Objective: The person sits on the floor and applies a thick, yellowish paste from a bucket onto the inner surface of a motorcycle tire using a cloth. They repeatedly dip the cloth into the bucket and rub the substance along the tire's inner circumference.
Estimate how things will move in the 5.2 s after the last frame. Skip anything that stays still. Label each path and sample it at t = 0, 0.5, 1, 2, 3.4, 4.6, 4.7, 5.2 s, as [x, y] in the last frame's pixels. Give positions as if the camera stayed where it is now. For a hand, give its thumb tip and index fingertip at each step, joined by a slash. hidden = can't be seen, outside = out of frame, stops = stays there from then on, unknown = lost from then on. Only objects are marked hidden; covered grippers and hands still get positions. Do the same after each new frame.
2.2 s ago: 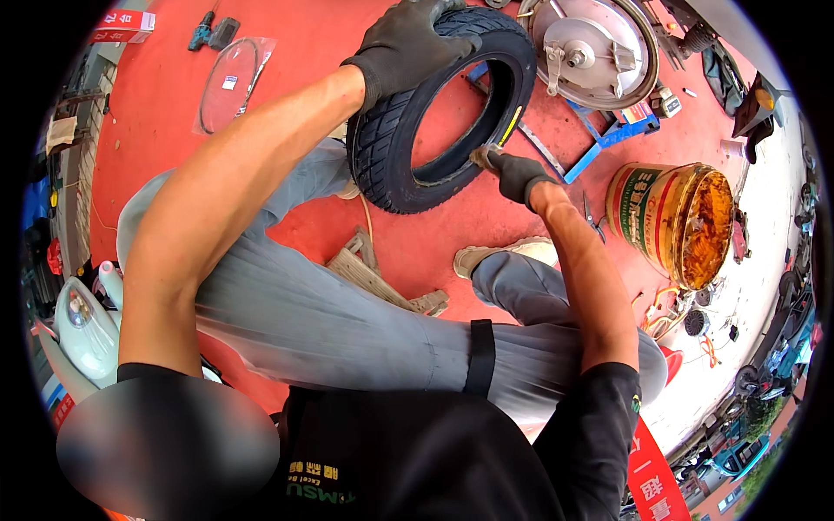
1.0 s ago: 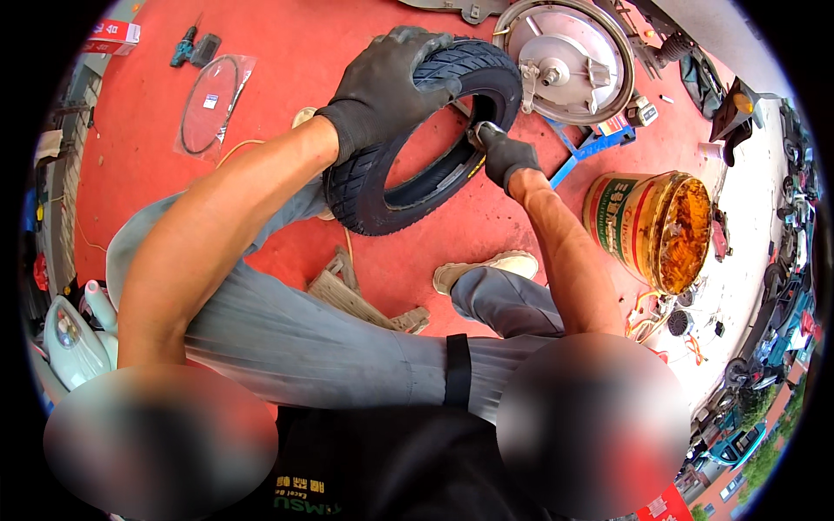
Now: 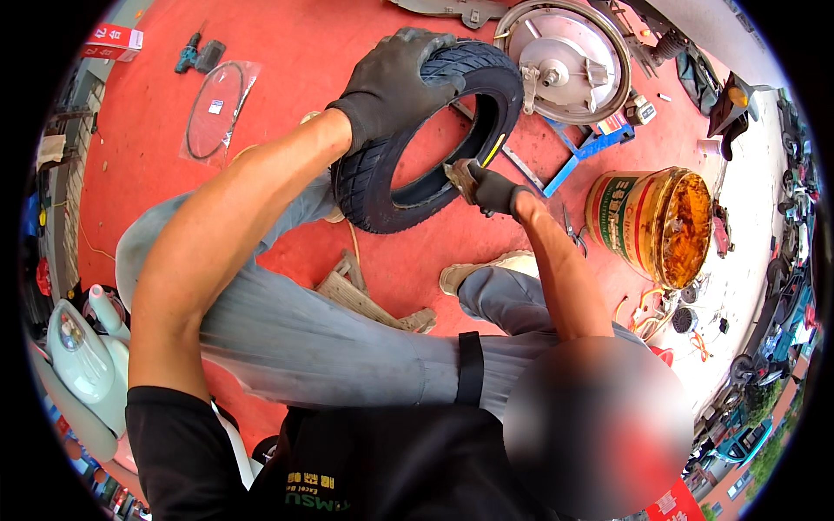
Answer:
black motorcycle tire: [429, 137] [422, 135] [427, 131] [427, 132] [424, 132] [445, 129] stops
crumpled paste-stained applicator cloth: [461, 177] [472, 128] [474, 94] [405, 201] [432, 180] [666, 203] [666, 198] [649, 191]
left hand: [452, 83]/[443, 38] [446, 75]/[432, 32] [431, 74]/[416, 34] [432, 71]/[418, 32] [445, 63]/[422, 24] [419, 57]/[410, 26] [420, 58]/[411, 26] [426, 61]/[415, 27]
right hand: [473, 169]/[457, 161] [486, 148]/[469, 133] [491, 104]/[484, 83] [425, 221]/[413, 200] [459, 198]/[438, 196] [664, 224]/[660, 215] [662, 218]/[658, 207] [650, 210]/[644, 196]

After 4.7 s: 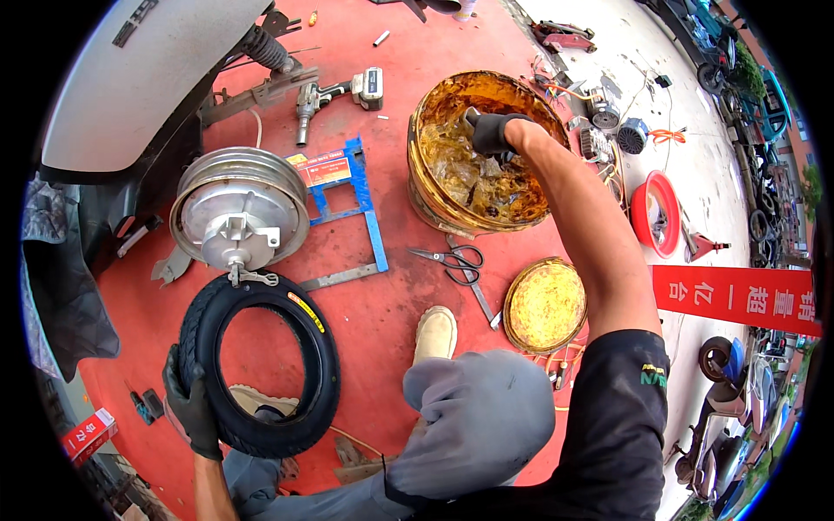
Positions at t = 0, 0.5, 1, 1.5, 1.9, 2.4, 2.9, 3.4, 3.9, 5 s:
black motorcycle tire: [259, 363] [257, 366] [266, 363] [252, 383] [250, 392] [249, 389] [251, 391] [252, 389] [250, 392] [248, 398]
crumpled paste-stained applicator cloth: [468, 122] [449, 140] [498, 147] [273, 328] [264, 314] [248, 359] [249, 326] [259, 407] [326, 358] [321, 416]
right hand: [485, 144]/[475, 136] [468, 154]/[454, 148] [531, 166]/[529, 162] [300, 336]/[285, 330] [278, 325]/[266, 318] [268, 362]/[262, 365] [265, 318]/[261, 325] [271, 410]/[261, 411] [345, 355]/[326, 355] [337, 423]/[311, 417]

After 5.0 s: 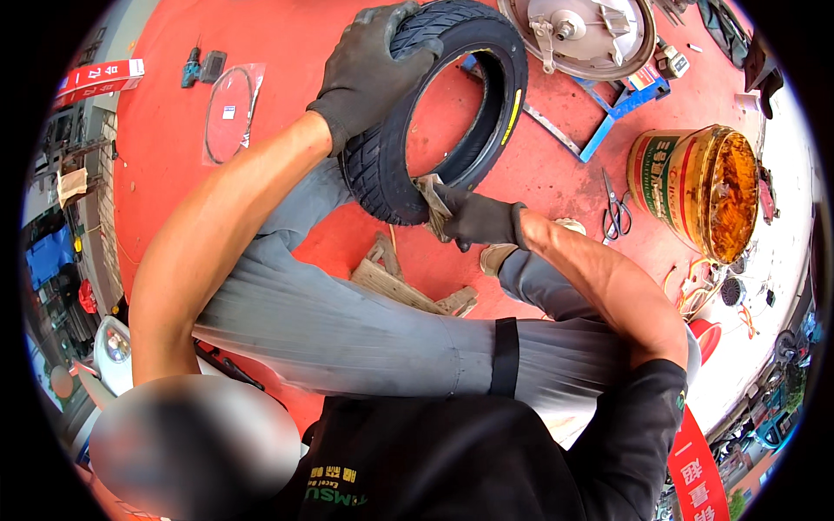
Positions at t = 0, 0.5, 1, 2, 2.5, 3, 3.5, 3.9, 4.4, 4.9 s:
crumpled paste-stained applicator cloth: [434, 203] [462, 178] [482, 76] [431, 134] [516, 76] [521, 87] [520, 73] [521, 100] [508, 101] [473, 178]
left hand: [438, 49]/[411, 7] [440, 47]/[413, 7] [425, 51]/[400, 12] [413, 49]/[387, 13] [420, 43]/[395, 9] [426, 48]/[397, 11] [422, 49]/[394, 10] [421, 53]/[393, 15] [426, 49]/[397, 10] [443, 48]/[408, 8]
right hand: [443, 224]/[420, 195] [465, 217]/[444, 188] [487, 102]/[473, 108] [436, 155]/[414, 101] [516, 120]/[498, 82] [511, 121]/[507, 83] [516, 114]/[505, 74] [513, 133]/[507, 96] [532, 131]/[502, 97] [483, 205]/[460, 170]

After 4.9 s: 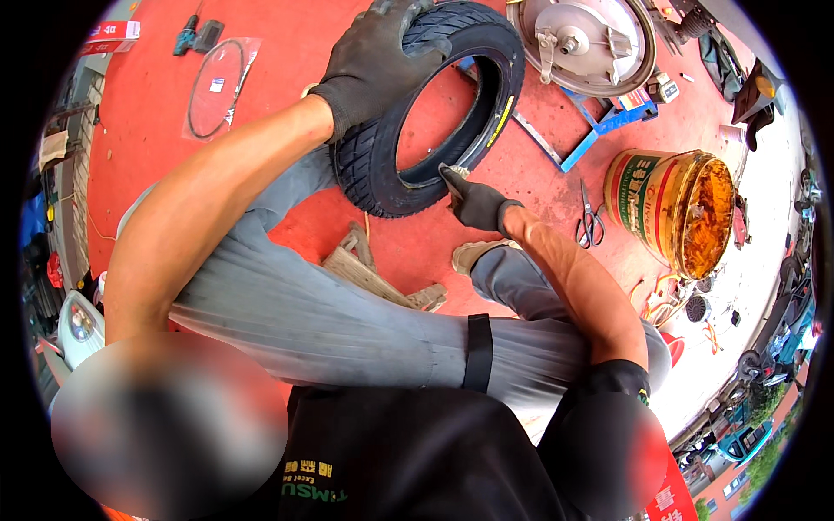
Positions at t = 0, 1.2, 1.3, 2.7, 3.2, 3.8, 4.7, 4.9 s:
black motorcycle tire: [429, 109] [458, 115] [454, 113] [452, 109] [456, 110] [457, 116] [445, 112] [445, 113]
crumpled paste-stained applicator cloth: [453, 175] [715, 217] [693, 213] [684, 219] stops
left hand: [447, 44]/[418, 1] [440, 50]/[431, 7] [431, 46]/[421, 3] [435, 41]/outside [437, 42]/outside [464, 65]/[448, 12] stops
right hand: [458, 203]/[439, 167] [705, 223]/[706, 202] [684, 213]/[687, 198] [697, 243]/[708, 223] [723, 250]/[731, 236] [537, 96]/[527, 128] [505, 72]/[485, 92] [514, 92]/[499, 118]

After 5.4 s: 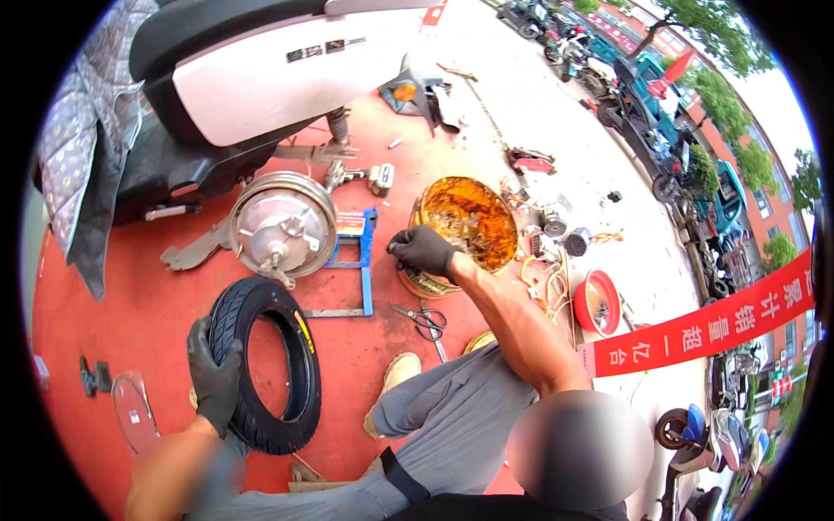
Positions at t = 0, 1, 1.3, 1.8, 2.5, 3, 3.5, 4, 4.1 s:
black motorcycle tire: [263, 365] [330, 376] [324, 364] [327, 358] [315, 345] [287, 338] [282, 336] [300, 316] [308, 318]
round yellow bucket lid: [481, 344] [481, 344] [481, 344] [502, 374] [528, 268] [463, 229] stops
left hand: [229, 351]/[202, 326] [273, 369]/[281, 328] [259, 356]/[267, 310] [273, 370]/[272, 305] [279, 367]/[280, 299] [282, 367]/[284, 301] [274, 359]/[269, 292] [277, 291]/[266, 246] [291, 280]/[284, 239]
right hand: [381, 251]/[379, 255] [527, 443]/[532, 439] [522, 432]/[525, 426] [523, 391]/[520, 392] [544, 254]/[544, 251] [434, 245]/[440, 231] [431, 261]/[431, 237] [509, 248]/[507, 236] [526, 280]/[524, 271]

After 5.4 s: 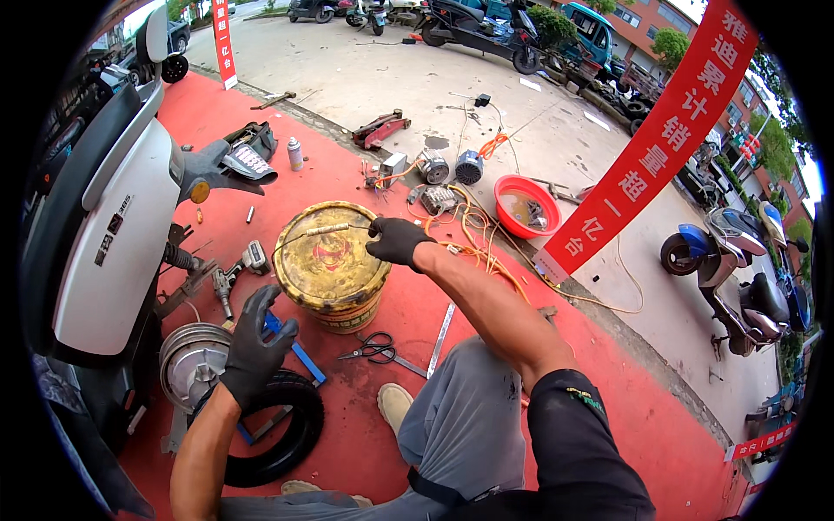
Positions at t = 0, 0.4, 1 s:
round yellow bucket lid: [331, 254] [331, 257] [486, 260]
yellow paste bucket with green label: [334, 268] [335, 275] [477, 296]
left hand: [293, 330]/[276, 293] [287, 443]/[271, 411] [305, 441]/[299, 409]
right hand: [370, 240]/[375, 234] [329, 250]/[350, 260] [534, 204]/[526, 213]

